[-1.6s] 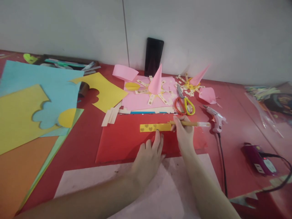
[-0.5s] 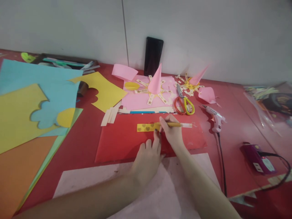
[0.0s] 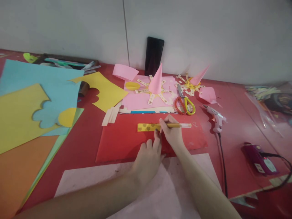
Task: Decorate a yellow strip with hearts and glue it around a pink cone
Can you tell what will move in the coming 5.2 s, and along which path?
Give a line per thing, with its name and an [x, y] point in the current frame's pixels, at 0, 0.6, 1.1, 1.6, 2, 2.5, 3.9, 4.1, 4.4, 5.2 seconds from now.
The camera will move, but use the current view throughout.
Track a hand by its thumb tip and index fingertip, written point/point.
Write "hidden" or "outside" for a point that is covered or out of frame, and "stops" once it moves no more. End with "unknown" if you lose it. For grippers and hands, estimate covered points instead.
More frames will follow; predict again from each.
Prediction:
right hand: [161, 119]/[165, 127] [163, 119]/[167, 128] stops

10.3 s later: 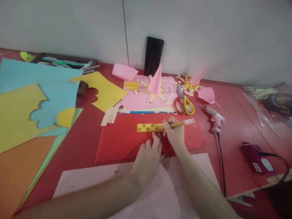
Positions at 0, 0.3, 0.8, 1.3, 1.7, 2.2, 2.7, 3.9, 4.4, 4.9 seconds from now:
gold pen with clear cap: [176, 125] [181, 124] [181, 124] [185, 124] [178, 125] stops
right hand: [164, 120]/[169, 129] [170, 118]/[174, 127] [170, 117]/[174, 126] [174, 117]/[176, 125] [166, 117]/[169, 127] stops

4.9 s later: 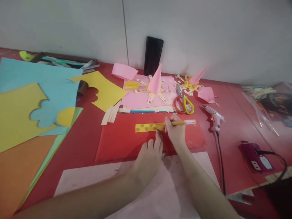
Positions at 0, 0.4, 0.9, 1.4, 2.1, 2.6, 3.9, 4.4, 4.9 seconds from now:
gold pen with clear cap: [177, 123] [176, 124] [175, 123] [175, 123] [175, 123] [176, 123] [188, 125] [186, 125] [184, 125]
right hand: [166, 118]/[170, 125] [164, 118]/[169, 126] [164, 118]/[168, 125] [164, 118]/[169, 126] [164, 118]/[168, 126] [164, 118]/[168, 125] [175, 117]/[177, 125] [175, 117]/[175, 126] [173, 118]/[174, 127]

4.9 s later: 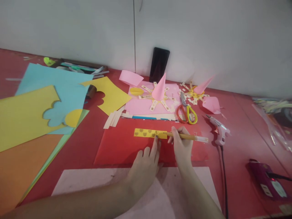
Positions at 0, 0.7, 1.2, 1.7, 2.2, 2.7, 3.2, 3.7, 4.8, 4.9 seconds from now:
gold pen with clear cap: [186, 136] [183, 136] [179, 133] [176, 133] stops
right hand: [174, 127]/[175, 137] [172, 126]/[174, 135] [169, 124]/[170, 133] [165, 125]/[168, 135] [165, 125]/[168, 134] [165, 125]/[167, 134] [166, 124]/[169, 133] stops

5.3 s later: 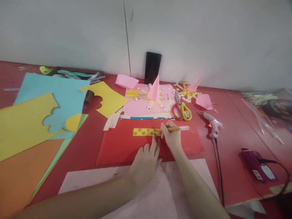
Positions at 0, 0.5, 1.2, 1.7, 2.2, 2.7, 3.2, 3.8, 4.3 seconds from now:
gold pen with clear cap: [172, 129] [172, 129] [183, 128] [182, 130] [180, 131] [180, 132] [173, 130] stops
right hand: [163, 123]/[166, 132] [162, 124]/[165, 132] [174, 121]/[175, 129] [172, 120]/[170, 127] [170, 122]/[167, 125] [170, 122]/[167, 126] [161, 124]/[167, 133] [160, 125]/[164, 133] [162, 126]/[167, 134]

